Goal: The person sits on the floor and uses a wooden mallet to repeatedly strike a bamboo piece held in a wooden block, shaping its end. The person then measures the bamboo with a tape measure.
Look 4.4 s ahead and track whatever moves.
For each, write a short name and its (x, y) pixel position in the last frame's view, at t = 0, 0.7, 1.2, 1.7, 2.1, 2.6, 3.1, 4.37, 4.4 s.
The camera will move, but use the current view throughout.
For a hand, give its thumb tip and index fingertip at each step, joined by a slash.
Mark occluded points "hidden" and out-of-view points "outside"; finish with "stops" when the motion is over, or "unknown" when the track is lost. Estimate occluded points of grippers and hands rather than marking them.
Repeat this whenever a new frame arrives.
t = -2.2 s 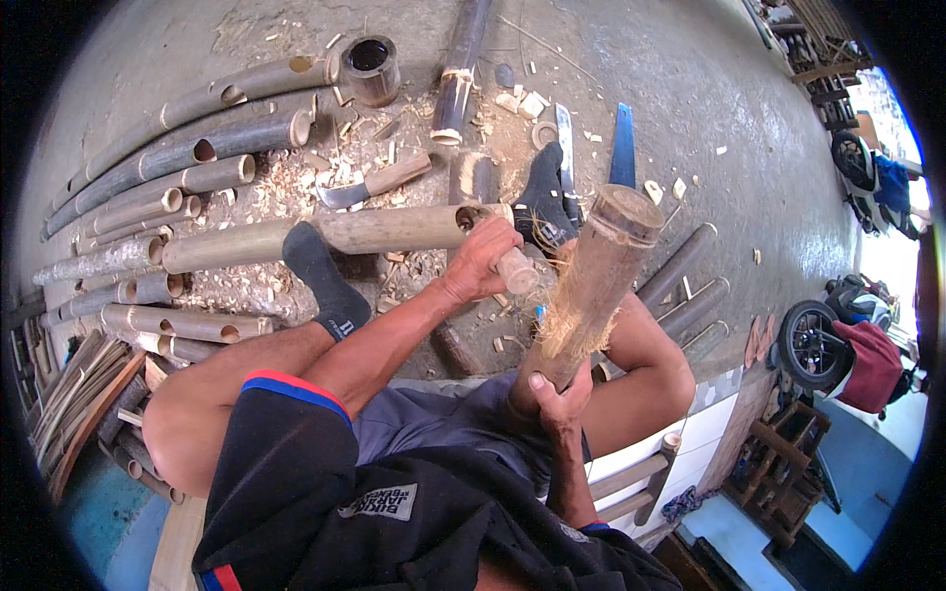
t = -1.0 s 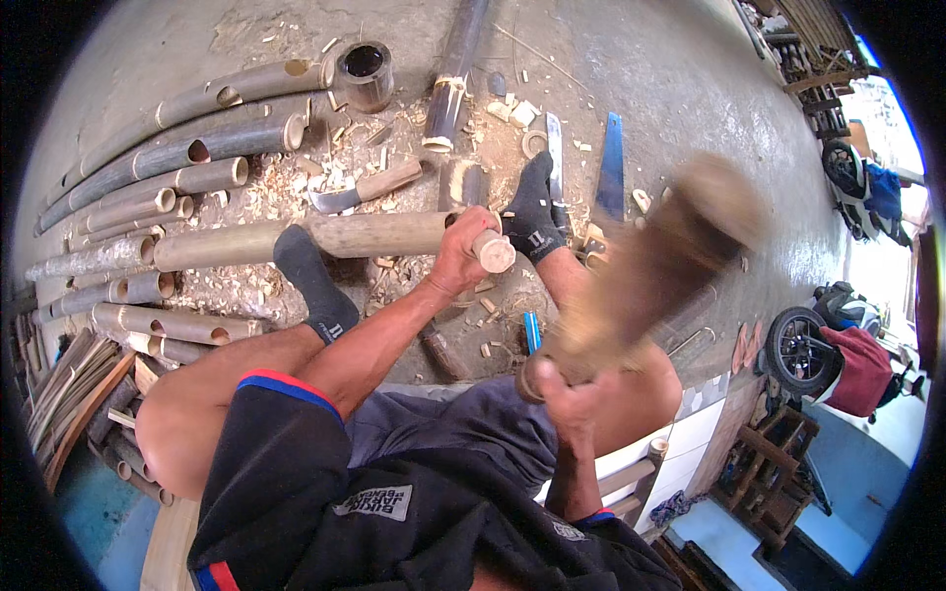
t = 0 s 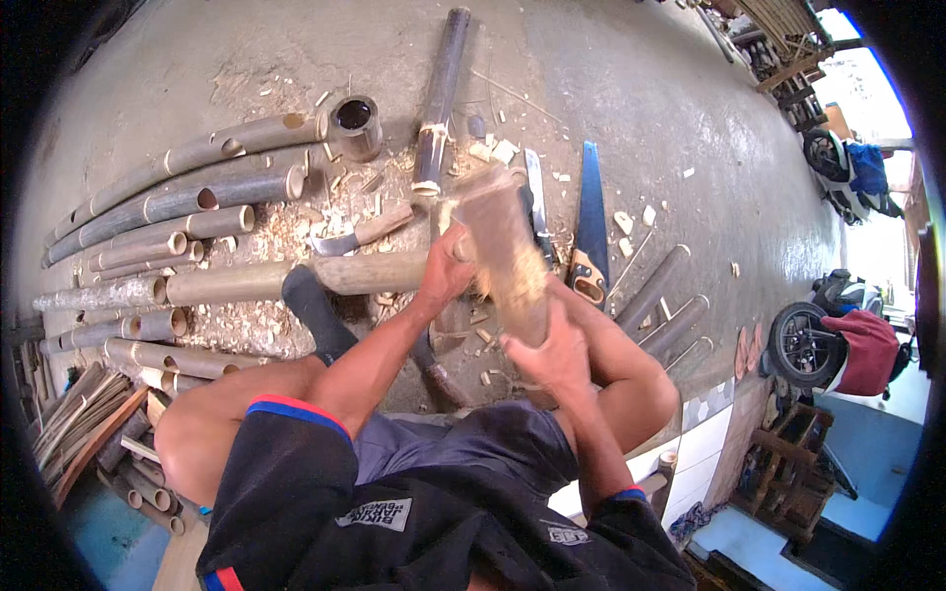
frayed bamboo mallet: (510, 263) (561, 303) (540, 292) (574, 298) (572, 315) (558, 316) (510, 311) (550, 206) (507, 227)
wooden-handled chisel: (460, 245) (490, 285) (294, 111) (358, 122) (496, 300) (490, 302) (472, 296) (459, 220) (458, 217)
left hand: (484, 255)/(477, 238) (498, 287)/(491, 267) (322, 97)/(316, 100) (399, 126)/(371, 109) (506, 311)/(507, 288) (500, 312)/(499, 287) (500, 302)/(492, 277) (478, 233)/(476, 228) (478, 234)/(477, 229)
right hand: (509, 332)/(541, 291) (531, 367)/(562, 332) (518, 357)/(544, 325) (524, 369)/(559, 332) (524, 391)/(560, 353) (517, 394)/(552, 353) (494, 382)/(530, 350) (524, 281)/(558, 246) (513, 292)/(545, 260)

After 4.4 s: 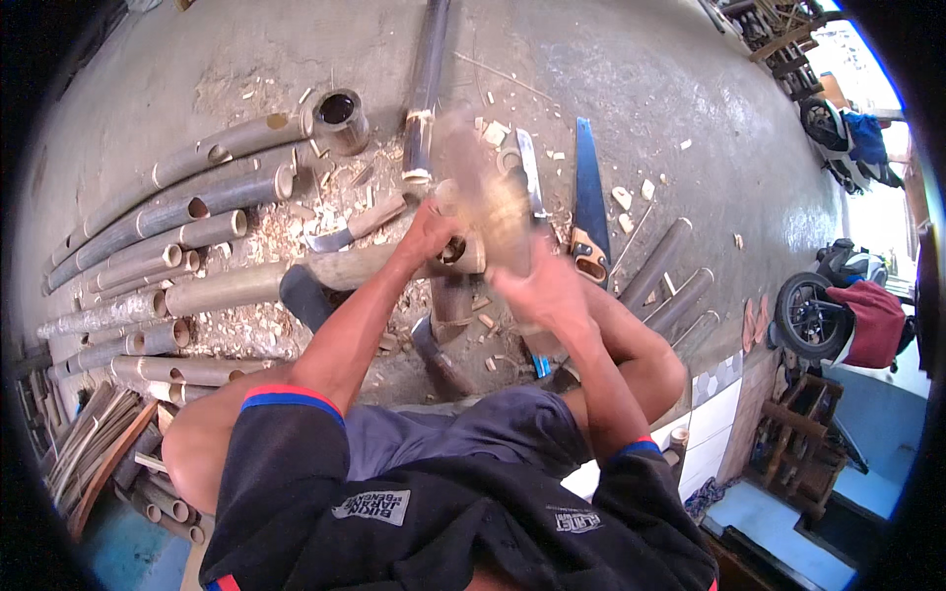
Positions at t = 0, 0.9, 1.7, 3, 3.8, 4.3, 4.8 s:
frayed bamboo mallet: (495, 207) (478, 207) (534, 222) (545, 215) (534, 266) (550, 273) (567, 233)
wooden-handled chisel: (446, 201) (442, 215) (477, 246) (400, 202) (383, 156) (355, 178) (355, 178)
left hand: (468, 216)/(466, 211) (474, 221)/(469, 200) (494, 256)/(480, 238) (437, 206)/(428, 202) (412, 168)/(393, 162) (401, 280)/(402, 234) (404, 288)/(402, 238)
right hand: (506, 273)/(537, 237) (504, 271)/(538, 219) (527, 280)/(554, 235) (530, 275)/(564, 226) (525, 290)/(533, 268) (547, 295)/(548, 275) (565, 247)/(566, 230)

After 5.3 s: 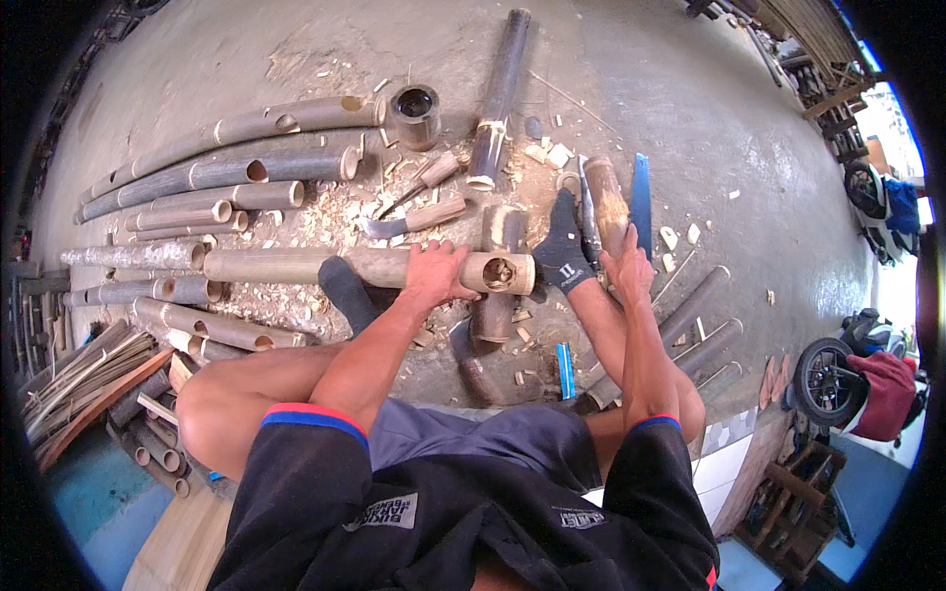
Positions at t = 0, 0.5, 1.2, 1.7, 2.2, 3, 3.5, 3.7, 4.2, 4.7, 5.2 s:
frayed bamboo mallet: (610, 214) (613, 238) stops
curved knife with dark handle: (471, 366) (471, 366) (471, 373) (507, 325) (491, 313) (483, 296) (493, 293) (505, 322) (514, 306) (520, 300) (539, 317)
left hand: (475, 300)/(471, 250) (475, 299)/(469, 249) (475, 300)/(469, 247) (476, 295)/(470, 245) (481, 285)/(472, 245) (488, 272)/(467, 251) (494, 272)/(468, 248) (498, 288)/(472, 247) (504, 292)/(469, 252) (505, 289)/(470, 254) (512, 305)/(481, 247)
right hand: (605, 254)/(638, 224) (486, 336)/(505, 321) (468, 385)/(482, 371) (492, 332)/(512, 311) (481, 323)/(493, 302) (462, 303)/(488, 289) (468, 284)/(478, 284) (498, 308)/(491, 310) (506, 318)/(512, 309) (522, 309)/(521, 308) (543, 324)/(550, 328)

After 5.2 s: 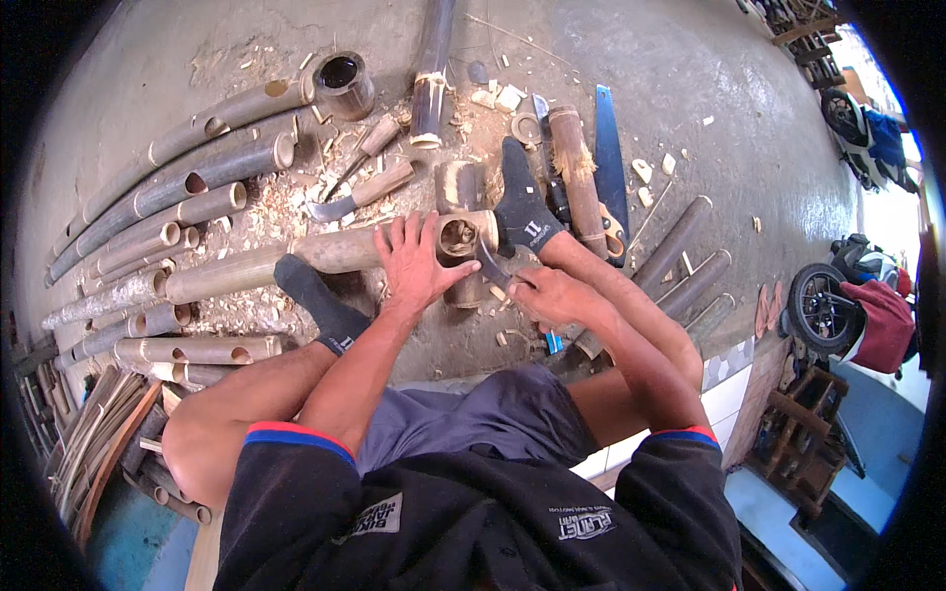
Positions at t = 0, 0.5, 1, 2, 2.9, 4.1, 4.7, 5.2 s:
curved knife with dark handle: (506, 281) (512, 275) (505, 270) (427, 315) (490, 301) (499, 241) (440, 277) (449, 283)
left hand: (477, 268)/(434, 212) (486, 271)/(438, 216) (471, 268)/(440, 219) (444, 270)/(428, 210) (433, 268)/(431, 212) (482, 247)/(441, 216) (434, 256)/(422, 224) (440, 249)/(427, 223)
right hand: (513, 285)/(522, 287) (532, 295)/(531, 282) (504, 268)/(511, 282) (431, 292)/(426, 299) (483, 288)/(482, 284) (494, 265)/(500, 254) (424, 268)/(427, 270) (439, 257)/(440, 263)

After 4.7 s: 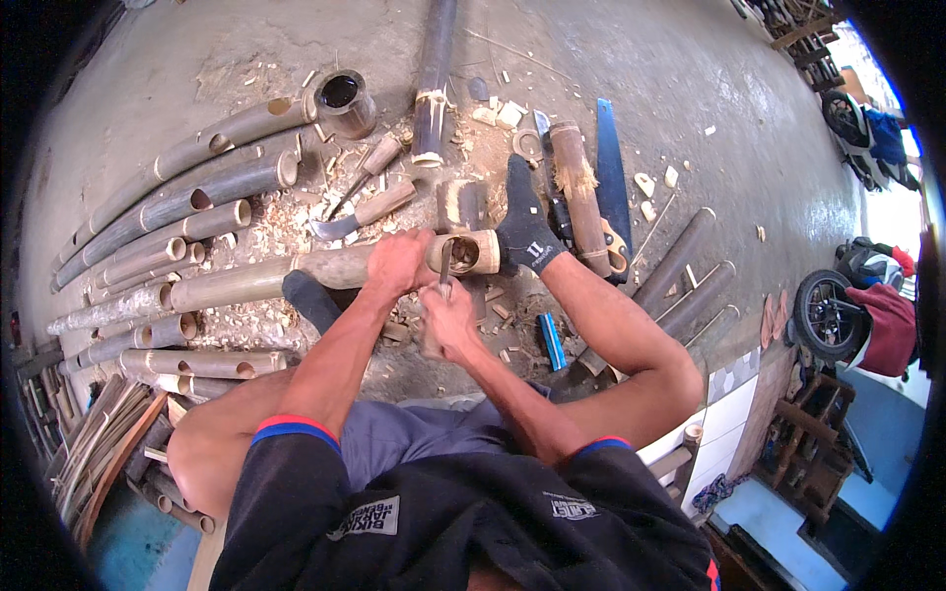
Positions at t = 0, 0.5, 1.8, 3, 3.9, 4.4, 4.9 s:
curved knife with dark handle: (440, 295) (450, 301) (479, 370) (470, 356) (483, 371) stops
dark bamboo post with shaved end: (435, 68) (435, 68) (435, 68) (340, 85) (490, 96) (486, 109) (499, 52)
left hand: (434, 274)/(422, 242) (441, 267)/(428, 240) (456, 185)/(415, 160) (442, 186)/(408, 152) (525, 217)/(472, 168) (520, 227)/(468, 169) (520, 188)/(460, 134)
right hand: (425, 286)/(428, 288) (440, 276)/(440, 281) (479, 244)/(481, 233) (463, 360)/(477, 338) unknown

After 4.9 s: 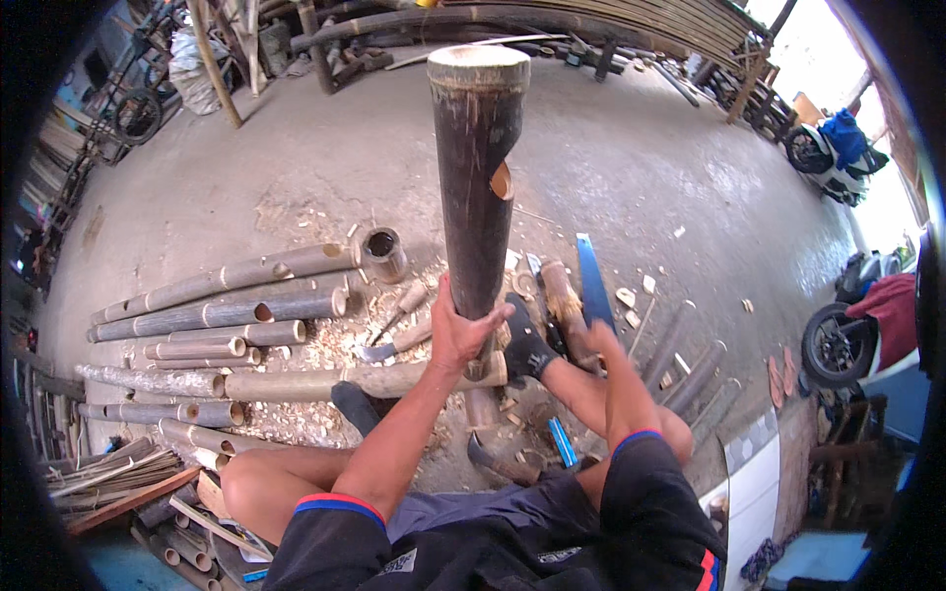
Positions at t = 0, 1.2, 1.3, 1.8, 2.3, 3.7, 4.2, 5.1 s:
frayed bamboo mallet: (569, 312) (748, 200) hidden hidden hidden (559, 313) hidden hidden
dark bamboo post with shaved end: (477, 222) (472, 231) (468, 232) (468, 230) (470, 232) (509, 271) (521, 290) (540, 303)
left hand: (499, 308)/(460, 278) (502, 246)/(468, 236) (502, 246)/(466, 238) (498, 248)/(465, 239) (500, 252)/(467, 242) (518, 347)/(479, 298) (505, 372)/(497, 290) (517, 373)/(509, 290)
right hand: (558, 328)/(580, 325) (618, 115)/(634, 36) (619, 125)/(633, 43) (606, 122)/(609, 31) (599, 121)/(591, 20) (576, 335)/(589, 315) (475, 357)/(484, 278) (476, 363)/(496, 270)

